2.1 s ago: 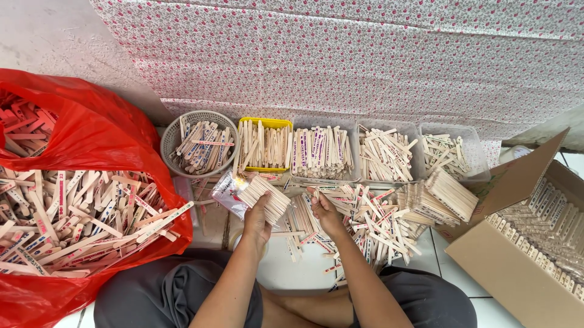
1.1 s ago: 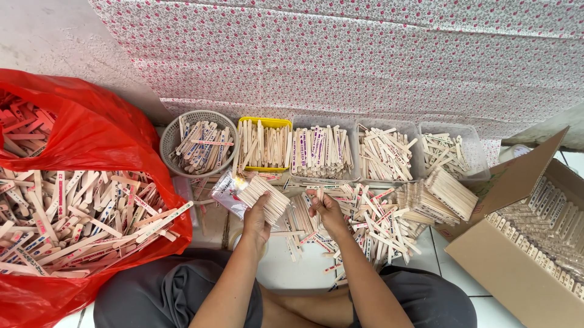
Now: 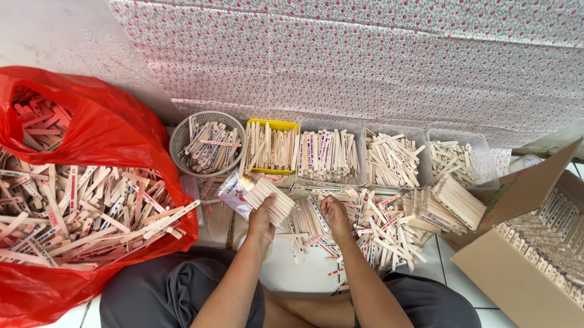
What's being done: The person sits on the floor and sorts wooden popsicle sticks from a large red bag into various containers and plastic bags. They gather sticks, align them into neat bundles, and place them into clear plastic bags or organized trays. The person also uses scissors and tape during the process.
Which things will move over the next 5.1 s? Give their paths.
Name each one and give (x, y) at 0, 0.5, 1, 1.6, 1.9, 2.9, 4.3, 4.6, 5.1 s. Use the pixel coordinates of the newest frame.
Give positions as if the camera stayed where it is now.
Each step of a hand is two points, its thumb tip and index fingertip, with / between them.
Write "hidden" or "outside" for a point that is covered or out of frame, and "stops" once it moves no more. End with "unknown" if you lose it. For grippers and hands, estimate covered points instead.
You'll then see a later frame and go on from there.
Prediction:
left hand: (275, 192)/(271, 194) (276, 192)/(275, 194) (283, 196)/(279, 193) (283, 202)/(274, 203) (284, 198)/(274, 197) (283, 192)/(273, 187) stops
right hand: (330, 195)/(322, 207) (331, 196)/(322, 206) (312, 212)/(313, 214) (327, 216)/(329, 211) (320, 214)/(325, 207) (399, 146)/(399, 151) (399, 168)/(399, 163) (395, 166)/(397, 161) (394, 166)/(403, 168)

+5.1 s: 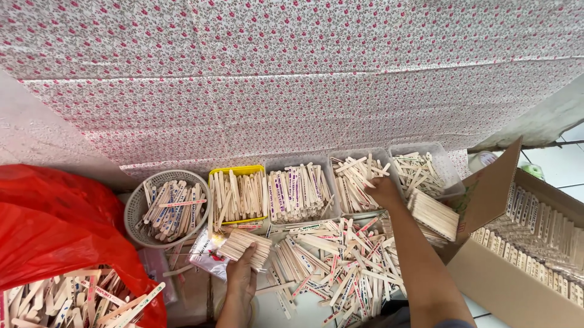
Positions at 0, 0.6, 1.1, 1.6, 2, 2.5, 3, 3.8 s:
clear plastic bag of popsicle sticks: (245, 249) (246, 248) (261, 243) (259, 244) (260, 241) (265, 241) (278, 249) (259, 256)
pair of wooden popsicle sticks: hidden hidden (345, 191) (307, 255) (297, 265) (293, 267) (307, 263) (291, 267)
left hand: (256, 244)/(247, 239) (256, 244)/(247, 239) (267, 249)/(264, 244) (263, 248)/(264, 251) (264, 248)/(263, 243) (268, 250)/(268, 244) (285, 259)/(283, 256) (263, 248)/(263, 247)
right hand: (366, 189)/(375, 189) (360, 195)/(362, 187) (348, 202)/(344, 196) (317, 265)/(315, 263) (311, 271)/(307, 270) (297, 276)/(286, 263) (287, 279)/(297, 258) (297, 275)/(293, 263)

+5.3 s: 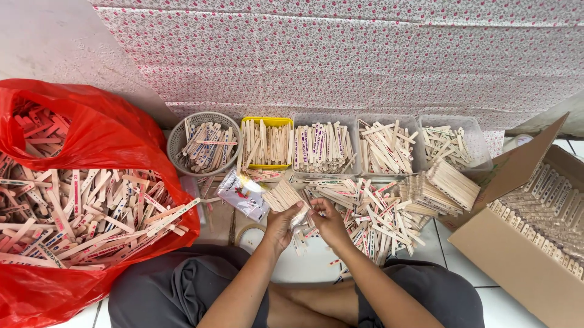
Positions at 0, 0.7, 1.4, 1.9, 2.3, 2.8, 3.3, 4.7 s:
clear plastic bag of popsicle sticks: (286, 201) (274, 196) (267, 196) (271, 195) (270, 194) (269, 192) (268, 192) (276, 190)
few wooden popsicle sticks: hidden hidden (323, 191) (300, 208) stops
left hand: (303, 203)/(291, 196) (277, 190)/(275, 192) (273, 189)/(269, 189) (281, 191)/(274, 191) (282, 189)/(272, 188) (280, 187)/(269, 185) (281, 187)/(270, 186) (293, 193)/(281, 189)
right hand: (312, 211)/(310, 201) (317, 210)/(320, 201) (325, 197)/(323, 193) (306, 213)/(307, 212) stops

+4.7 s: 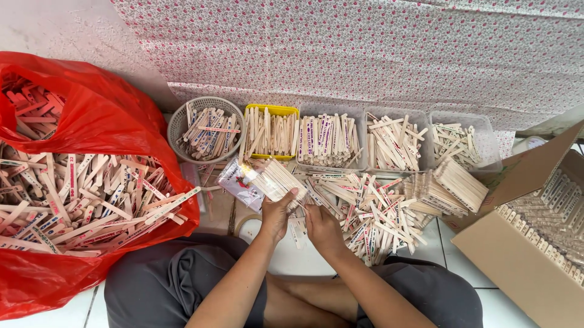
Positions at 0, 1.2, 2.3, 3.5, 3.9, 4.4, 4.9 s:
clear plastic bag of popsicle sticks: (280, 183) (291, 190) (274, 183) (277, 188) (294, 198) (274, 187) (277, 183)
few wooden popsicle sticks: (302, 206) (339, 182) (301, 205) (331, 199) (323, 192) (303, 197) (304, 202)
left hand: (298, 187)/(285, 182) (306, 193)/(296, 191) (296, 187)/(282, 182) (293, 186)/(285, 188) (316, 198)/(306, 199) (290, 182)/(284, 184) (296, 190)/(283, 184)
right hand: (307, 211)/(307, 208) (330, 187)/(326, 191) (311, 210)/(306, 208) (324, 200)/(319, 197) (322, 197)/(325, 196) (309, 207)/(305, 203) (317, 211)/(305, 206)

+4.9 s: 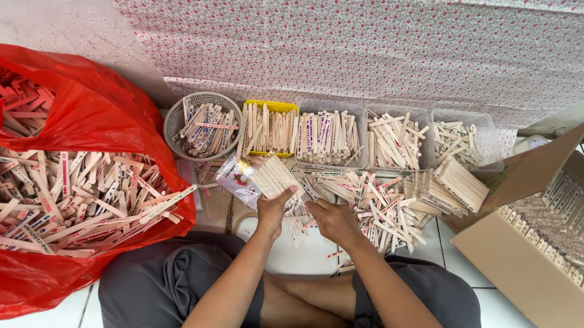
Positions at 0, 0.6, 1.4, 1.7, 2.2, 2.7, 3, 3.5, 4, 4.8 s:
clear plastic bag of popsicle sticks: (276, 180) (277, 184) (292, 187) (295, 183) (279, 181) (276, 181) (274, 181) stops
single wooden popsicle stick: hidden hidden hidden hidden hidden hidden (308, 199) (296, 200) stops
left hand: (295, 188)/(282, 181) (296, 187)/(286, 185) (305, 190)/(301, 192) (307, 192)/(302, 194) (289, 182)/(282, 184) (283, 184)/(277, 185) (286, 180)/(278, 183) stops
right hand: (315, 210)/(303, 204) (317, 204)/(317, 192) (310, 205)/(312, 184) (298, 209)/(310, 183) (333, 194)/(332, 188) (338, 197)/(339, 191) (315, 209)/(311, 206) (302, 208)/(304, 209) (302, 213)/(298, 210) (310, 220)/(303, 208)

